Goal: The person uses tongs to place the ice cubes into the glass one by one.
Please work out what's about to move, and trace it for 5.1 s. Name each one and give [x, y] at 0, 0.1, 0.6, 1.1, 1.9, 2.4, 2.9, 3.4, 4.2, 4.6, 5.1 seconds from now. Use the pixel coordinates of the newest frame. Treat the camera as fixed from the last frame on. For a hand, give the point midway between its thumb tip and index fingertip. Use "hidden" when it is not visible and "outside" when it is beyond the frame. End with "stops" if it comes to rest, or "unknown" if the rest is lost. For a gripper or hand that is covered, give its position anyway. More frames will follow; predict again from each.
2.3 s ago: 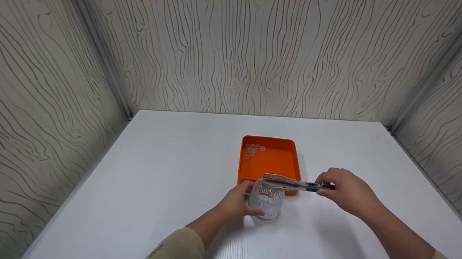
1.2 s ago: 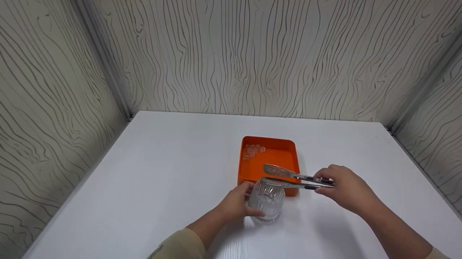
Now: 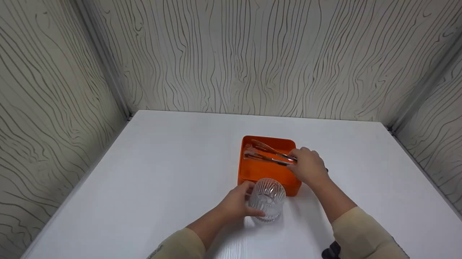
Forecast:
metal tongs: [282, 158] [280, 158] [276, 159] [273, 158] [274, 162] [278, 164] [286, 160] [291, 163] [304, 180] [304, 186] [305, 185]
clear ice cube: hidden hidden hidden [247, 157] [247, 159] [249, 161] [255, 155] [258, 158] [267, 176] [268, 184] hidden
right hand: [294, 169] [293, 169] [289, 169] [286, 166] [287, 170] [292, 173] [301, 170] [310, 175] [327, 191] [327, 196] [327, 196]

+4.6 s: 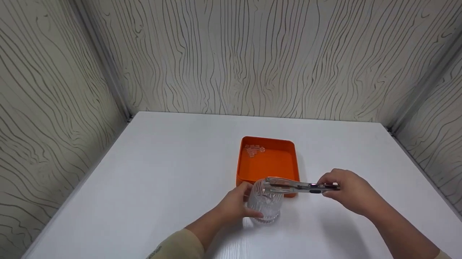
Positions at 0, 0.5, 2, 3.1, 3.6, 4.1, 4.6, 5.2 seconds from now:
metal tongs: [303, 187] [304, 185] [287, 160] [274, 161] [274, 163] [275, 165] [279, 162] [288, 161]
right hand: [325, 197] [326, 197] [304, 173] [290, 170] [290, 172] [290, 173] [294, 171] [305, 174]

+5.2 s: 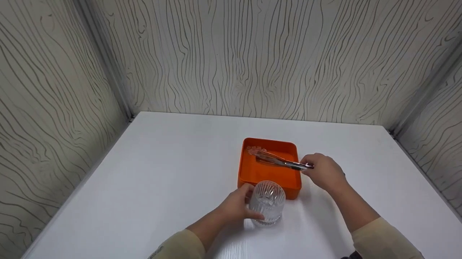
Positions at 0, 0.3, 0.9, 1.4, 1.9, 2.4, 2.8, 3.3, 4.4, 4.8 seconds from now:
metal tongs: [289, 163] [295, 166] [306, 172] [299, 174] [296, 179] [292, 182] [291, 181] [289, 178] [284, 178] [283, 177]
right hand: [307, 176] [314, 178] [327, 186] [320, 186] [315, 189] [310, 191] [309, 189] [308, 186] [301, 188] [300, 186]

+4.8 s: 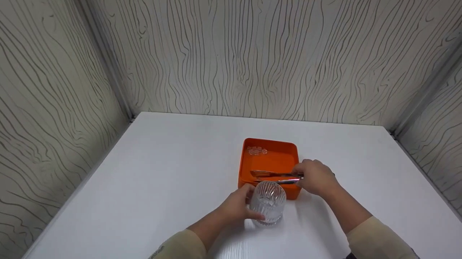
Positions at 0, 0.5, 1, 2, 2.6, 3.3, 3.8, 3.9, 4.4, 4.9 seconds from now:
metal tongs: [284, 178] [284, 177] [283, 178] [291, 168] [298, 170] [300, 184] [300, 184] [300, 183] [300, 173] [293, 159]
clear ice cube: hidden [256, 176] [255, 176] [262, 165] [266, 166] [266, 181] hidden hidden hidden hidden
right hand: [300, 187] [302, 185] [301, 187] [310, 178] [321, 180] [323, 193] [321, 194] [321, 193] [320, 184] [312, 173]

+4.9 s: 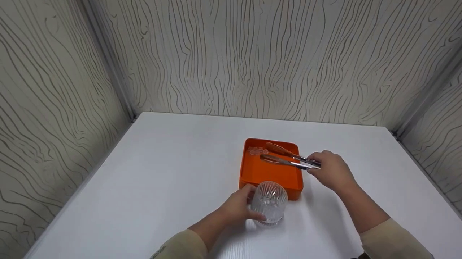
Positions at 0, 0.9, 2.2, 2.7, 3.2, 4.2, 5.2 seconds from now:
metal tongs: [295, 160] [285, 156] [281, 162] [281, 162] [283, 162] [291, 159] [301, 182]
clear ice cube: hidden hidden [258, 155] [258, 157] [258, 155] [262, 151] [266, 177]
right hand: [313, 173] [302, 167] [297, 172] [298, 172] [299, 171] [311, 172] [322, 193]

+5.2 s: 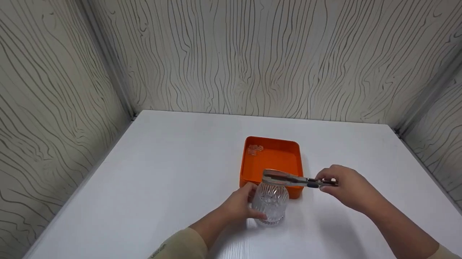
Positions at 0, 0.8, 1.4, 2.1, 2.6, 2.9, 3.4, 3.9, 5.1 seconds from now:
metal tongs: [302, 181] [302, 191] [301, 179] [290, 159] [284, 156] [280, 156] [276, 157] [276, 159] [285, 157]
clear ice cube: [267, 176] [268, 188] hidden hidden hidden hidden hidden hidden hidden
right hand: [323, 192] [323, 201] [322, 190] [309, 172] [299, 167] [295, 168] [292, 167] [291, 168] [301, 168]

